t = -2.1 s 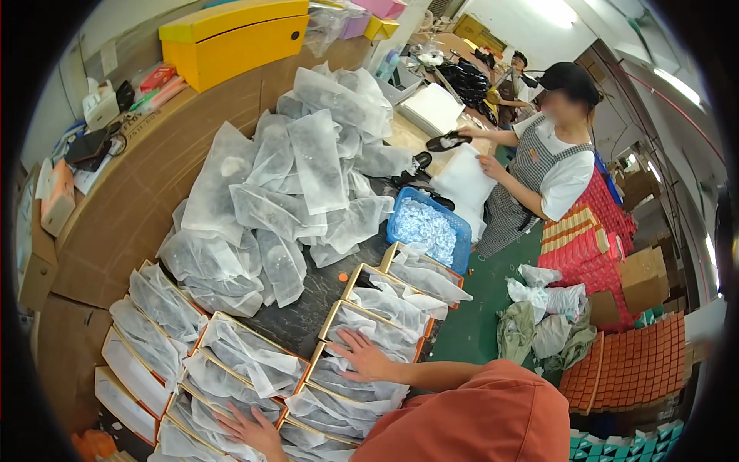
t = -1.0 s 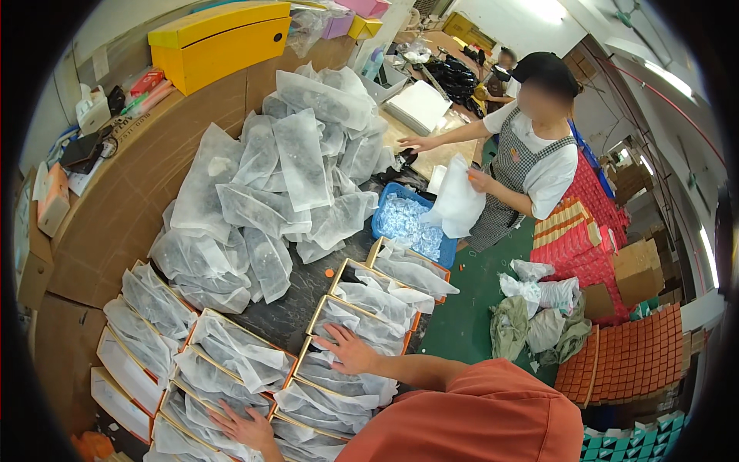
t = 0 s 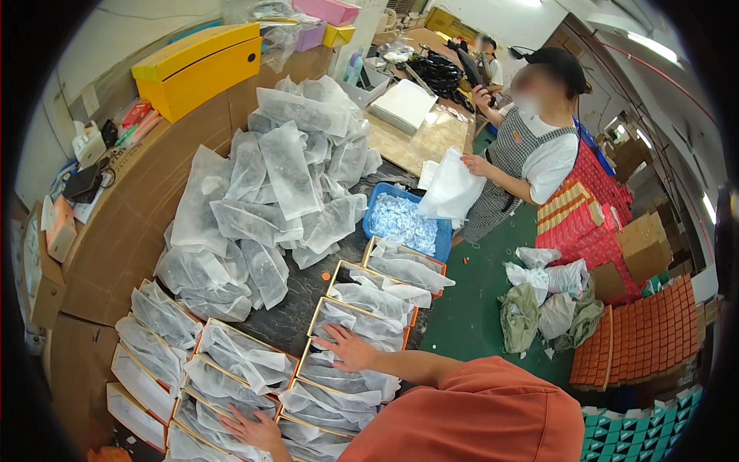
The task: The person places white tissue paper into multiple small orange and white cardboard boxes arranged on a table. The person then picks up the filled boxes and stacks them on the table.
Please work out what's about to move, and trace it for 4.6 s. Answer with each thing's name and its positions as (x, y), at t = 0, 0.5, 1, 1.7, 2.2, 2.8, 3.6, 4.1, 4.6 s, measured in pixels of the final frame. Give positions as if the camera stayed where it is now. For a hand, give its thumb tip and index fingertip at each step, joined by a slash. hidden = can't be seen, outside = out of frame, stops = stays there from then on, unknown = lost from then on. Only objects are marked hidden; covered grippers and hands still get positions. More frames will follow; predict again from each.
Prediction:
left hand: (251, 414)/(227, 407) (246, 411)/(224, 404) (241, 402)/(211, 400) (631, 324)/(632, 333) (651, 256)/(660, 268) (593, 233)/(592, 233) (523, 199)/(520, 198) (551, 174)/(547, 174) (588, 203)/(586, 205)
right hand: (336, 362)/(315, 338) (330, 361)/(311, 337) (352, 372)/(342, 354) (491, 387)/(490, 387) (521, 346)/(519, 347) (554, 287)/(554, 291) (589, 214)/(593, 214) (589, 214)/(592, 217) (595, 217)/(597, 214)

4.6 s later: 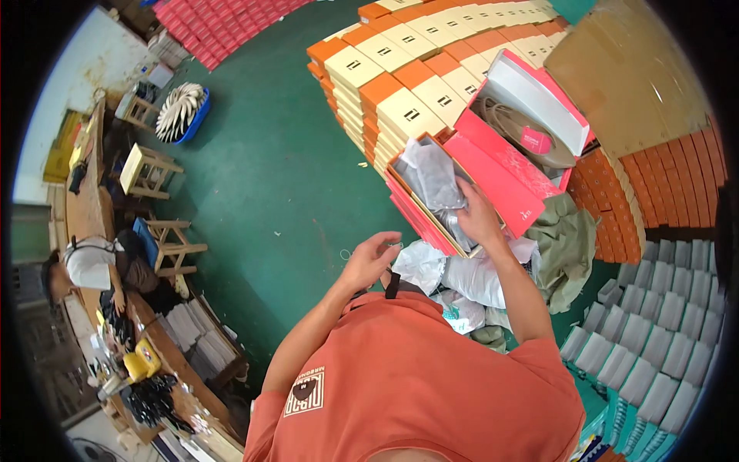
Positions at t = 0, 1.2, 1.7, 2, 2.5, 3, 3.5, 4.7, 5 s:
shoe in translucent wrapping: (434, 176) (440, 200) hidden hidden hidden hidden hidden hidden hidden
left hand: (397, 247)/(397, 235) (221, 433)/(189, 422) unknown
right hand: (461, 208)/(459, 176) (446, 178)/(445, 155) (283, 282)/(270, 275) (290, 328)/(280, 323) (360, 376)/(357, 372) (392, 451)/(389, 450) outside outside outside

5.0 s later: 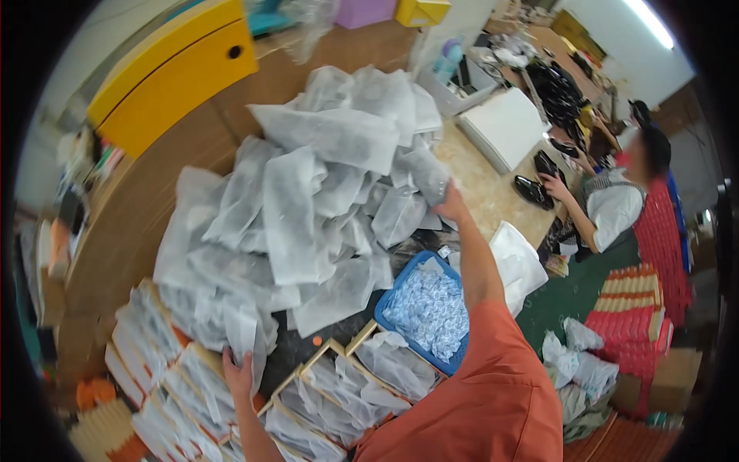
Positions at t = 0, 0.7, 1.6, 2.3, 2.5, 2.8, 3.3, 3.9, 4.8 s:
shoe in white tissue bag: (244, 335) (213, 415) (151, 454) hidden hidden hidden hidden hidden hidden
shoe in white tissue bag: (426, 176) (429, 298) outside hidden hidden hidden hidden hidden hidden
shoe in white tissue bag: (291, 215) (291, 215) (291, 215) (291, 215) (302, 208) (322, 249) (309, 285) (333, 292) (333, 292)
shoe in white tissue bag: hidden hidden hidden (259, 316) (259, 316) (252, 313) (264, 337) (279, 396) outside
shoe in white tissue bag: hidden hidden hidden (399, 214) (399, 214) (399, 214) (399, 214) (376, 247) outside
left hand: (245, 355)/(230, 347) (215, 410)/(216, 399) (153, 452)/(153, 451) (197, 438)/(187, 432) (246, 402)/(233, 390) (261, 313)/(239, 307) (259, 339)/(262, 338) (273, 419)/(285, 409) outside
right hand: (433, 204)/(451, 180) (420, 308)/(423, 284) outside/(157, 446) (322, 272)/(341, 251) (305, 231)/(328, 205) (338, 265)/(337, 251) (343, 277)/(356, 256) (379, 264)/(371, 258) outside

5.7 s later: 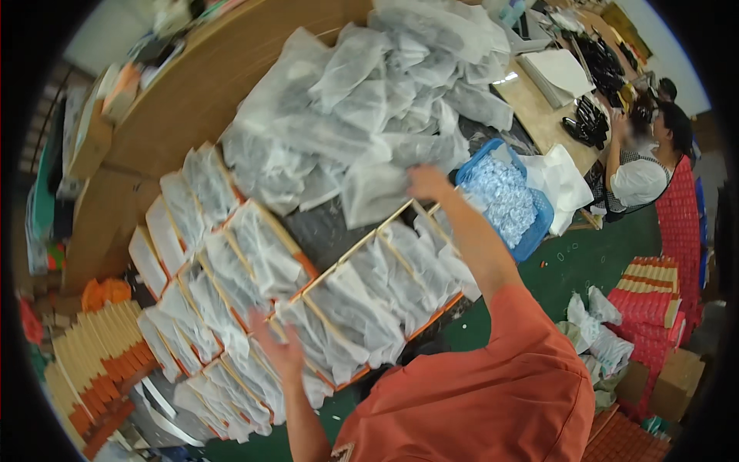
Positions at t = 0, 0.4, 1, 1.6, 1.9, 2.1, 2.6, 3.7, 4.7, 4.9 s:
shoe in white tissue bag: (375, 191) (403, 197) (314, 263) (182, 273) (166, 236) stops
shoe in white tissue bag: (482, 106) (487, 105) (462, 122) (206, 225) (189, 210) stops
shoe in white tissue bag: hidden hidden hidden hidden hidden (279, 180) (289, 201) (333, 315) (179, 201) (179, 201)
left hand: (285, 323)/(261, 311) (385, 217)/(373, 197) (299, 287)/(309, 268) (170, 278)/(173, 276) (189, 254)/(180, 245) (211, 286)/(200, 277) (287, 255)/(296, 248) (289, 349)/(303, 331) (146, 333)/(128, 328) (95, 394)/(86, 406)
right hand: (413, 190)/(411, 176) (475, 112)/(487, 100) (475, 152)/(464, 148) (206, 239)/(218, 224) (199, 293)/(193, 274) (287, 191)/(292, 172) (313, 237)/(309, 216) (368, 240)/(344, 241) (304, 360)/(293, 343) (337, 350)/(331, 333)

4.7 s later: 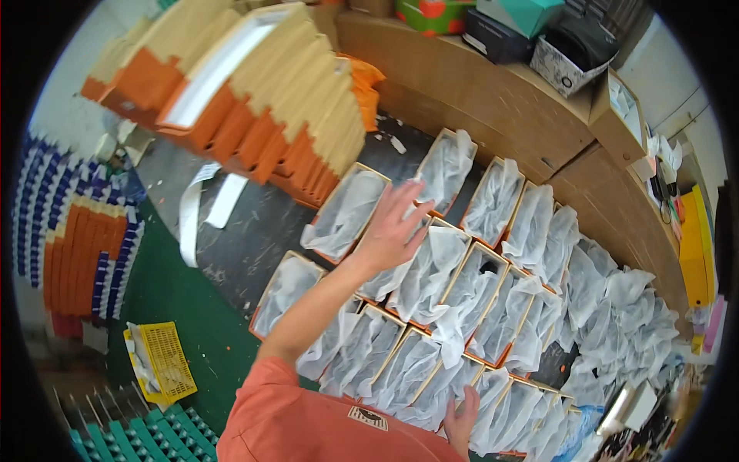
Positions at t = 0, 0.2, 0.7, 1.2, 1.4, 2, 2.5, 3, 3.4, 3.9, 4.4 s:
stack of cream and orange box lids: (225, 69) (235, 63) (461, 407) (439, 377) (428, 363) (257, 335) (264, 295) (323, 383) (305, 334) (294, 310) hidden
stack of cream and orange box lids: hidden hidden (249, 89) (249, 89) (249, 89) (249, 89) (249, 89) (249, 89) (249, 89) (249, 89) (277, 410)
orange and cream shoebox: (285, 295) (285, 295) (285, 295) (285, 295) (296, 296) (259, 282) (260, 300) (239, 293) stops
orange and cream shoebox: (329, 341) (329, 341) (329, 341) (329, 341) (329, 341) (329, 341) (329, 341) (323, 320) (301, 339) (295, 317) (272, 298)
left hand: (423, 226)/(428, 197) (265, 129)/(221, 103) (394, 453)/(380, 443) (304, 322)/(293, 297) (278, 295)/(279, 277) (262, 279)/(269, 266) (271, 248)/(275, 248) (312, 321)/(322, 292) (328, 287)/(325, 280) (279, 247)/(264, 214) (250, 408)/(261, 414)
right hand: (453, 401)/(467, 387) (462, 413)/(475, 402) (439, 417)/(435, 392) (411, 402)/(457, 391) (406, 390)/(454, 388) (247, 372)/(270, 364) (246, 326)/(263, 303) (282, 374)/(322, 394) (278, 352)/(311, 347) (274, 325)/(304, 314) (307, 437)/(306, 394)

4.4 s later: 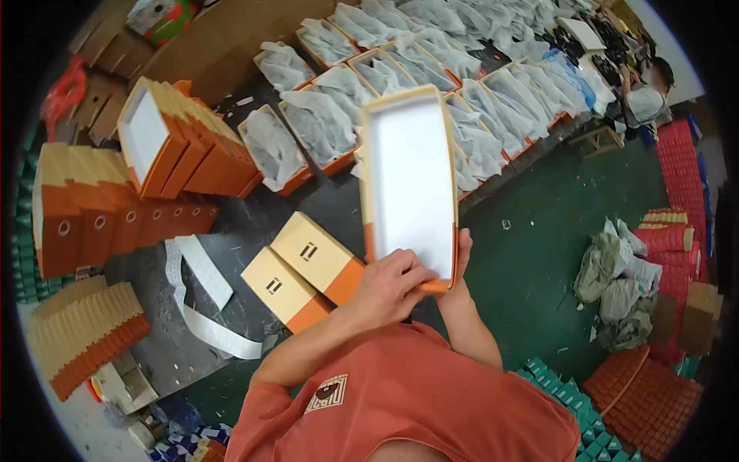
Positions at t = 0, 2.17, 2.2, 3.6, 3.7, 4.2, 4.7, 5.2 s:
stack of cream and orange box lids: (409, 188) (440, 176) (437, 176) (550, 150) (530, 156) (481, 157) (560, 123) (507, 137)
orange and cream shoebox: (476, 141) (443, 196) (441, 196) (407, 185) stops
orange and cream shoebox: (499, 120) (499, 120) (499, 120) (462, 150) (456, 162) (477, 173) (449, 172) (449, 172)
orange and cream shoebox: (520, 104) (520, 104) (520, 104) (520, 104) (520, 104) (520, 104) (506, 126) (517, 134)
left hand: (414, 289)/(424, 270) (411, 160)/(403, 169) (409, 159)/(402, 166) (474, 189)/(437, 173) (475, 195)/(445, 187) (441, 144)/(434, 151) (480, 154)/(464, 145) (473, 119)/(465, 128)
right hand: (466, 233)/(416, 216) (427, 217)/(434, 174) (427, 217)/(433, 174) (524, 203)/(537, 182) (508, 224)/(528, 190) (479, 202)/(482, 163) (527, 178)/(547, 152) (497, 184)/(500, 147)

